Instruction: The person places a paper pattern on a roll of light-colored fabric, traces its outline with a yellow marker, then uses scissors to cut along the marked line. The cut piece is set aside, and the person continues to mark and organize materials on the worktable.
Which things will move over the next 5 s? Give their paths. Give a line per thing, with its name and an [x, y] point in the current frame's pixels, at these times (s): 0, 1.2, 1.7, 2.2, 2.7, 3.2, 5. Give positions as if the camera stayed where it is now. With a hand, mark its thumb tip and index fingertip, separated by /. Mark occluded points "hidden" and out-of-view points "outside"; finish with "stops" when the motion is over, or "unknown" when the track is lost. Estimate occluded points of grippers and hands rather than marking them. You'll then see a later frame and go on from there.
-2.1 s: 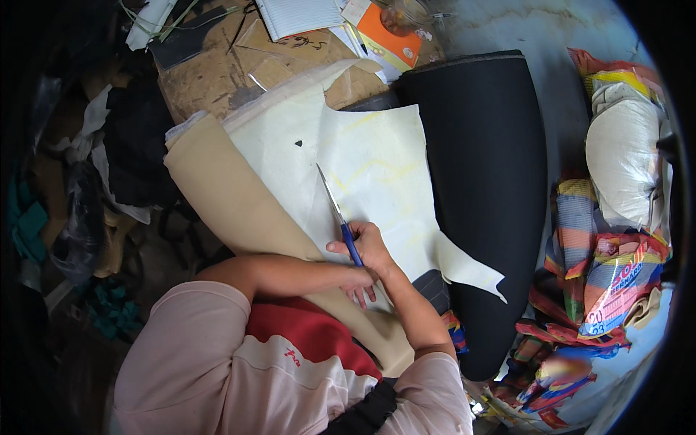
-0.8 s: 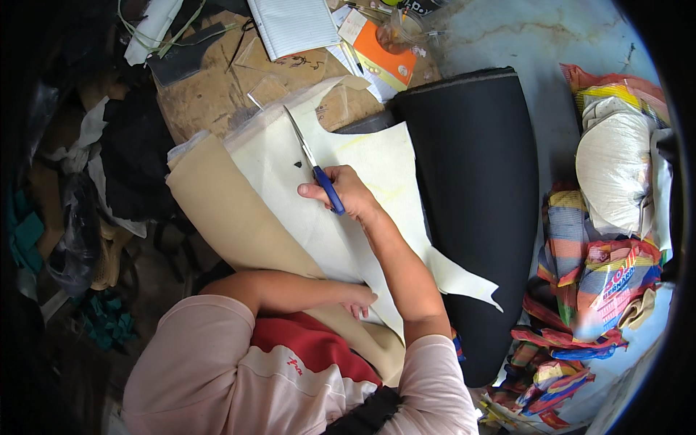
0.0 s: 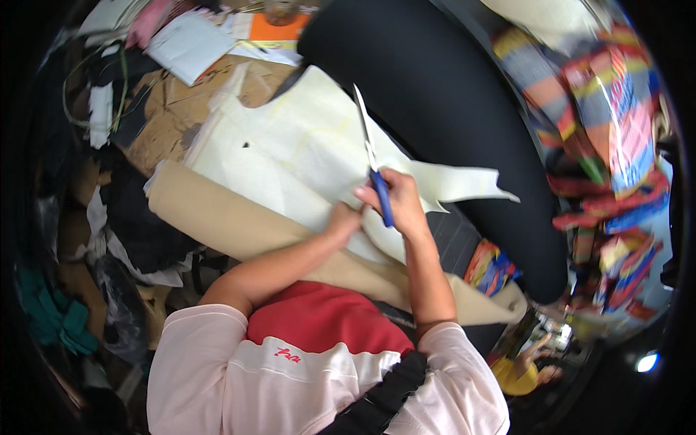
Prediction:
blue-handled scissors: [374, 170] hidden [446, 246] stops
white and beige cut fabric piece: [321, 147] [473, 314] [349, 176] [317, 162] [324, 160] [326, 161] [331, 164]
folded cream cloth: hidden outside outside outside outside [133, 19] [120, 1]
left hand: [367, 199]/[365, 200] [436, 257]/[443, 238] [320, 121]/[312, 98] outside [115, 17]/[107, 14] [111, 63]/[108, 55] [96, 25]/[91, 28]
right hand: [351, 190]/[369, 192] [496, 254]/[488, 217] [377, 162]/[379, 152] [351, 170]/[364, 169] [355, 173]/[369, 169] stops

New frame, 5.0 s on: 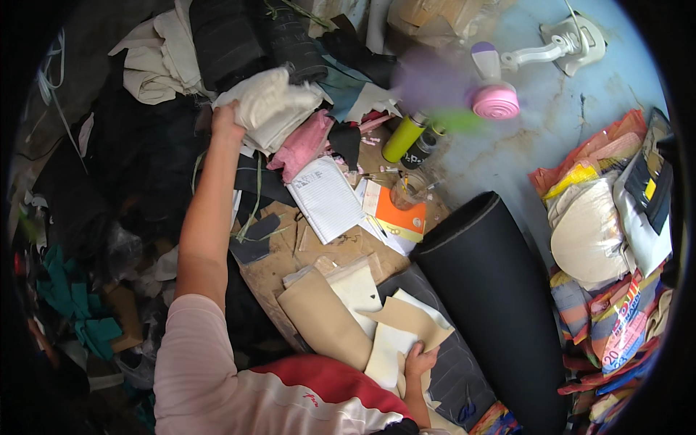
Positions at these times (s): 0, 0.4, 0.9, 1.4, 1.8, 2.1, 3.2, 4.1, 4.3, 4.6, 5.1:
white and beige cut fabric piece: [405, 335] [402, 332] [420, 326] stops
folded cream cloth: [266, 96] [268, 95] [298, 135] [289, 208] stops
black fabric bundle: [228, 43] [228, 43] [228, 43] [225, 19] [157, 3] [173, 5] [197, 16] [205, 17] stops
stack of folded off-white canvas: [283, 126] [283, 126] [283, 126] [283, 126] [283, 126] [283, 126] [270, 116] [286, 113] [287, 107] [310, 104] [290, 100]
small white cloth piece: hidden hidden hidden hidden hidden hidden hidden hidden hidden [261, 112] [267, 126]
left hand: [236, 103]/[228, 98] [248, 99]/[237, 92] [292, 155]/[283, 130] [241, 75]/[243, 41] [139, 20]/[128, 18] [156, 22]/[146, 21] [191, 46]/[186, 21] [250, 109]/[247, 105] [251, 102]/[256, 99] [253, 87]/[243, 90] [258, 87]/[259, 91]
right hand: [421, 343]/[431, 340] [416, 339]/[434, 336] [296, 213]/[312, 162] [294, 242]/[287, 218] [282, 246]/[287, 218] [274, 110]/[304, 72] [260, 80]/[304, 67] [273, 146]/[288, 103] [265, 140]/[286, 92] [312, 107]/[335, 97] [274, 124]/[314, 92]

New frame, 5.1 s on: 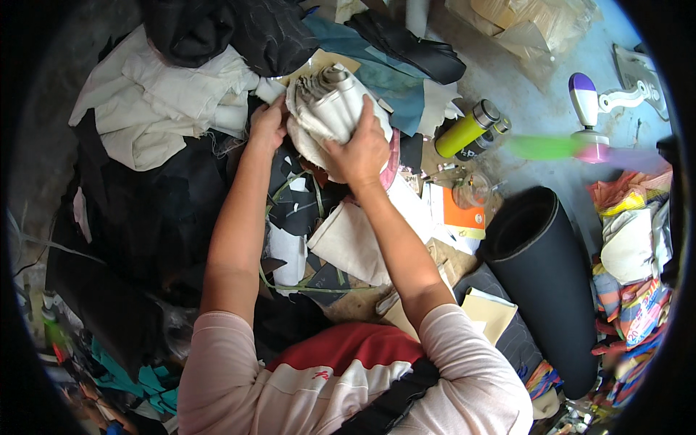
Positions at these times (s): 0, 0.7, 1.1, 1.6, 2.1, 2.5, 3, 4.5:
white and beige cut fabric piece: [486, 313] [486, 313] [486, 313] [486, 313] [486, 313] [456, 345] [498, 339] [558, 385]
stack of folded off-white canvas: [335, 111] [352, 112] [338, 132] stops
small white cloth piece: [304, 139] [271, 155] [423, 266] [488, 320] [474, 315] [462, 309] [488, 332] [541, 390]
left hand: [282, 96]/[281, 98] [238, 148]/[269, 126] [403, 250]/[409, 240] [470, 308]/[483, 269] [454, 317]/[459, 301] [456, 305]/[434, 287] [478, 324]/[477, 312] [524, 406]/[535, 392]
right hand: [325, 147]/[370, 101] [330, 146]/[351, 119] [447, 289]/[443, 246] [518, 316]/[517, 305] [498, 317]/[511, 304] [477, 320]/[488, 312] [510, 341]/[517, 324] [537, 403]/[545, 401]

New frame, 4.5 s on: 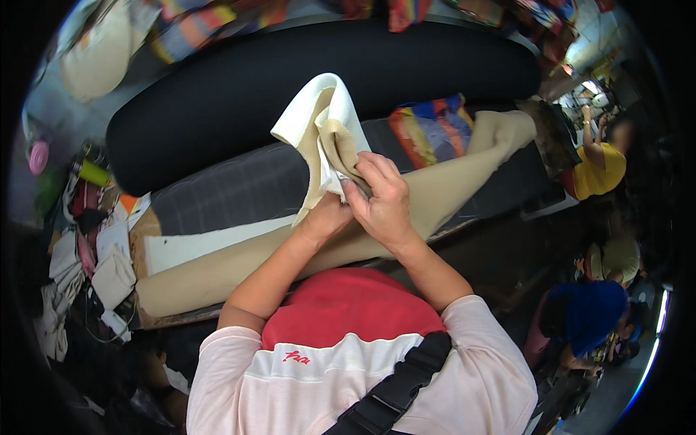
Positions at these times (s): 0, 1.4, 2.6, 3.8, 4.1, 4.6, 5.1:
white and beige cut fabric piece: [318, 130] [552, 155] [608, 258] hidden hidden hidden hidden
beige fabric roll: [343, 245] [349, 193] [332, 189] [338, 183] [358, 184] [319, 209] [306, 195]
small white cloth piece: [333, 163] [568, 139] hidden hidden hidden hidden hidden
left hand: [368, 201]/[358, 169] [485, 167]/[481, 130] [487, 180]/[484, 161] [502, 188]/[489, 168] [503, 195]/[493, 184] [385, 255]/[373, 250] [389, 239]/[371, 223]
right hand: [349, 182]/[355, 162] [558, 163]/[559, 155] [579, 257]/[581, 261] [554, 190]/[556, 189] [518, 186]/[518, 169] [455, 214]/[431, 177] [426, 208]/[395, 213]

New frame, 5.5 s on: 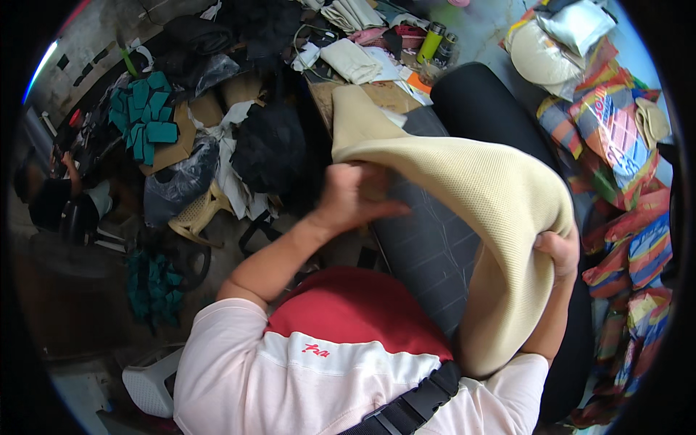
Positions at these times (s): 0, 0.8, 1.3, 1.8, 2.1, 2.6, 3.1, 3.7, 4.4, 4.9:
beige fabric roll: [489, 190] [335, 51] [290, 66] [281, 112] [280, 182] [226, 163] [235, 118] [243, 136] [245, 99] [245, 99]
left hand: [387, 210]/[383, 182] [345, 78]/[334, 61] [261, 39]/[250, 25] [292, 136]/[275, 106] [272, 185]/[271, 181] [218, 147]/[220, 153] [232, 114]/[233, 116] [238, 107]/[236, 112] [288, 101]/[288, 101] [348, 63]/[342, 62]
right hand: [537, 244]/[531, 190] outside [296, 78]/[305, 24] [285, 102]/[296, 84] [272, 175]/[287, 147] [329, 137]/[339, 126] [340, 133]/[348, 127] [339, 138]/[348, 130] [334, 133]/[344, 127] [337, 127]/[346, 124]

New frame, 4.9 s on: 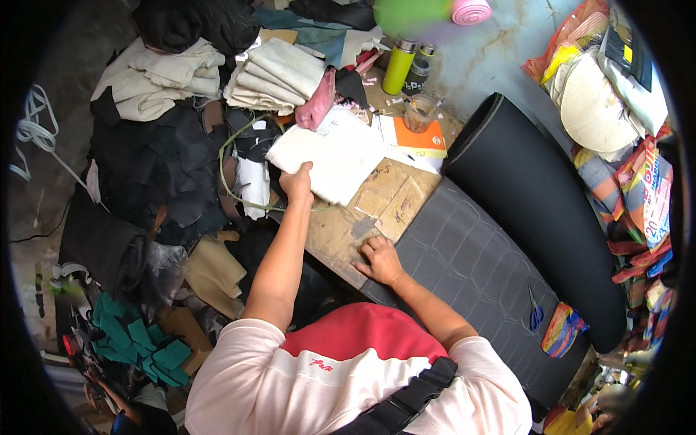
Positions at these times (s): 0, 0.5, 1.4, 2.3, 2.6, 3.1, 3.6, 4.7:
folded cream cloth: [319, 163] [241, 32] stops
multicolored striped mesh bag: [562, 330] [562, 330] [562, 330] [552, 327] [563, 332] [573, 344] [587, 361] [636, 351]
left hand: [311, 159]/[298, 156] [240, 36]/[205, 50] [361, 215]/[356, 193] [441, 285]/[441, 271] [439, 283]/[439, 269] [554, 325]/[566, 316] [588, 339]/[585, 332] [525, 302]/[524, 293]
right hand: [354, 263]/[361, 251] [352, 264]/[359, 253] [399, 265]/[413, 249] [577, 319]/[574, 324] [585, 331]/[581, 334] [576, 370]/[575, 369] [594, 378]/[596, 370] unknown

